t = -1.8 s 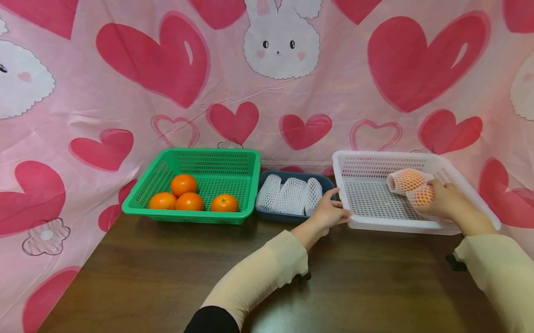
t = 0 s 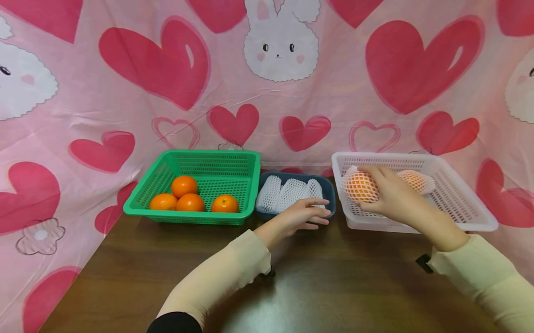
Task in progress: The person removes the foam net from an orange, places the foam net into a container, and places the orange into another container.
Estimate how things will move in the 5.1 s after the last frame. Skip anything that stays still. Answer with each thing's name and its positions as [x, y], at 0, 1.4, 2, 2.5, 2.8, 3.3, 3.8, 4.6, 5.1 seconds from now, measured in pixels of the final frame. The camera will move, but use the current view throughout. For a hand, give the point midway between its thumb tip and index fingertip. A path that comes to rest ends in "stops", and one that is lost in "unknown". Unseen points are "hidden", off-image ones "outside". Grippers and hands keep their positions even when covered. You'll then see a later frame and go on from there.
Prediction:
orange: [361, 189] [297, 228] [288, 236] [287, 237] [287, 240] [291, 243] [291, 246] stops
white foam net: [360, 187] [294, 227] [286, 235] [287, 239] stops
left hand: [331, 208] [286, 234] [283, 235] [280, 233] [283, 234] [287, 234] [288, 235] [287, 234] [288, 240]
right hand: [359, 188] [293, 230] [285, 238] [287, 235] [292, 228] [294, 234] [296, 238] [293, 247] [293, 244]

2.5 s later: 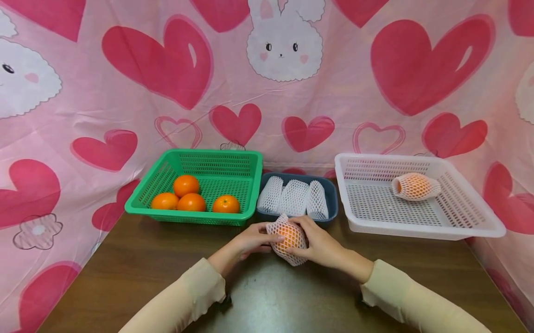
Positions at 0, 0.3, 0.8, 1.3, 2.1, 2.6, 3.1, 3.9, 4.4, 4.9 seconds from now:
orange: [288, 239] [288, 241] [292, 245] [292, 248] [289, 251] [288, 249] [285, 248] [281, 247] stops
white foam net: [288, 240] [289, 242] [292, 245] [292, 246] [290, 245] [289, 244] [287, 242] [284, 237] [286, 233] [286, 228]
right hand: [288, 237] [293, 229] [295, 236] [297, 240] [294, 249] [294, 246] [291, 239] [290, 244] [290, 240] [290, 229]

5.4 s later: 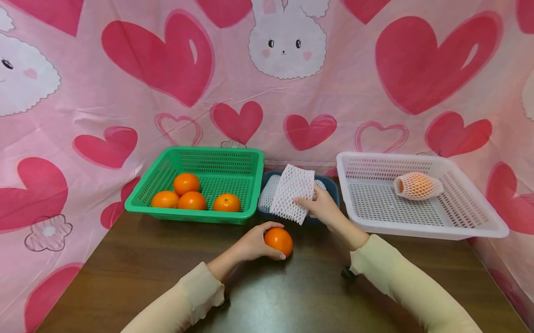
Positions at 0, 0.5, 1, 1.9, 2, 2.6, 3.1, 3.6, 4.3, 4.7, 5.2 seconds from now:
orange: [279, 242] [279, 242] [280, 242] [279, 243] [280, 243] [277, 239] [273, 233] [253, 216] [227, 185] [217, 179] [217, 183]
left hand: [284, 242] [285, 242] [285, 242] [286, 242] [286, 242] [283, 236] [277, 226] [257, 207] [228, 177] [218, 171] [217, 178]
right hand: [296, 194] [299, 187] [309, 185] [298, 203] [298, 202] [299, 192] [291, 189] [276, 195] [254, 203] stops

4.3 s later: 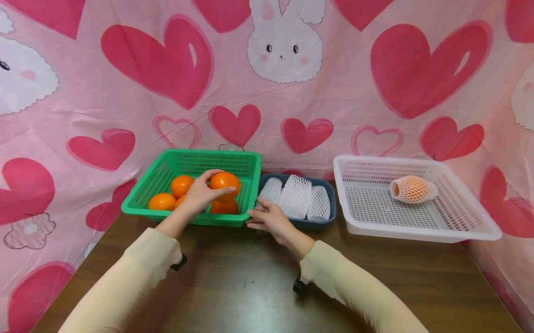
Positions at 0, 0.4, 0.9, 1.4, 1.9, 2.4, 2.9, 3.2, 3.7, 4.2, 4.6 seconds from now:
orange: [224, 187] [215, 181] [215, 185] [214, 189] [214, 189] [218, 189] [216, 191] [212, 192] stops
left hand: [226, 179] [216, 173] [215, 181] [213, 185] [213, 185] [213, 185] [213, 182] [221, 177] [252, 180] [289, 184] [312, 191]
right hand: [251, 205] [251, 205] [250, 206] [250, 206] [251, 206] [251, 207] [256, 205] [262, 203] [291, 195] [341, 178] [371, 174]

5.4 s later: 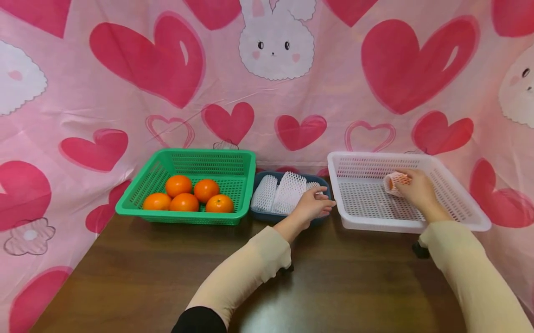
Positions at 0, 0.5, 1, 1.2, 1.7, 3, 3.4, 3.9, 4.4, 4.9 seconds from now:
orange: [403, 183] [404, 184] [405, 191] [404, 192] [407, 194] [387, 186] [370, 183] [341, 195] [315, 220] [294, 239]
white foam net: [399, 183] [401, 184] [401, 191] [401, 192] [403, 194] [385, 186] [369, 183] [341, 196] [315, 222] [295, 242]
left hand: [333, 197] [341, 202] [342, 203] [341, 203] [342, 204] [337, 200] [330, 198] [315, 206] [298, 224] [286, 230]
right hand: [400, 176] [407, 183] [410, 191] [404, 191] [410, 193] [387, 189] [370, 185] [342, 196] [316, 218] [298, 235]

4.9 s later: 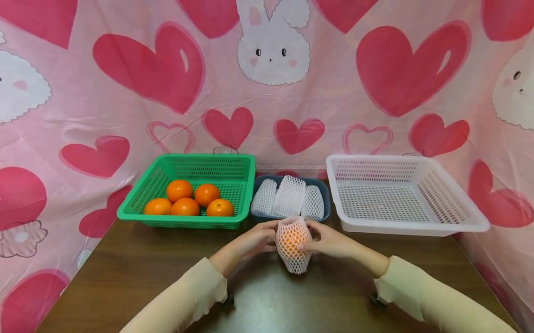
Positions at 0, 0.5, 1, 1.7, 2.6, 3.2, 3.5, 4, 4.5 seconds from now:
orange: [293, 241] [288, 246] [287, 249] [287, 253] [286, 254] [286, 254] [286, 254] [284, 250] [281, 250]
white foam net: [294, 244] [288, 248] [287, 249] [287, 253] [286, 253] [286, 254] [285, 253] [284, 248] [282, 248]
right hand: [297, 238] [291, 243] [289, 238] [294, 239] [290, 239] [290, 248] [288, 246] [289, 237] [288, 243]

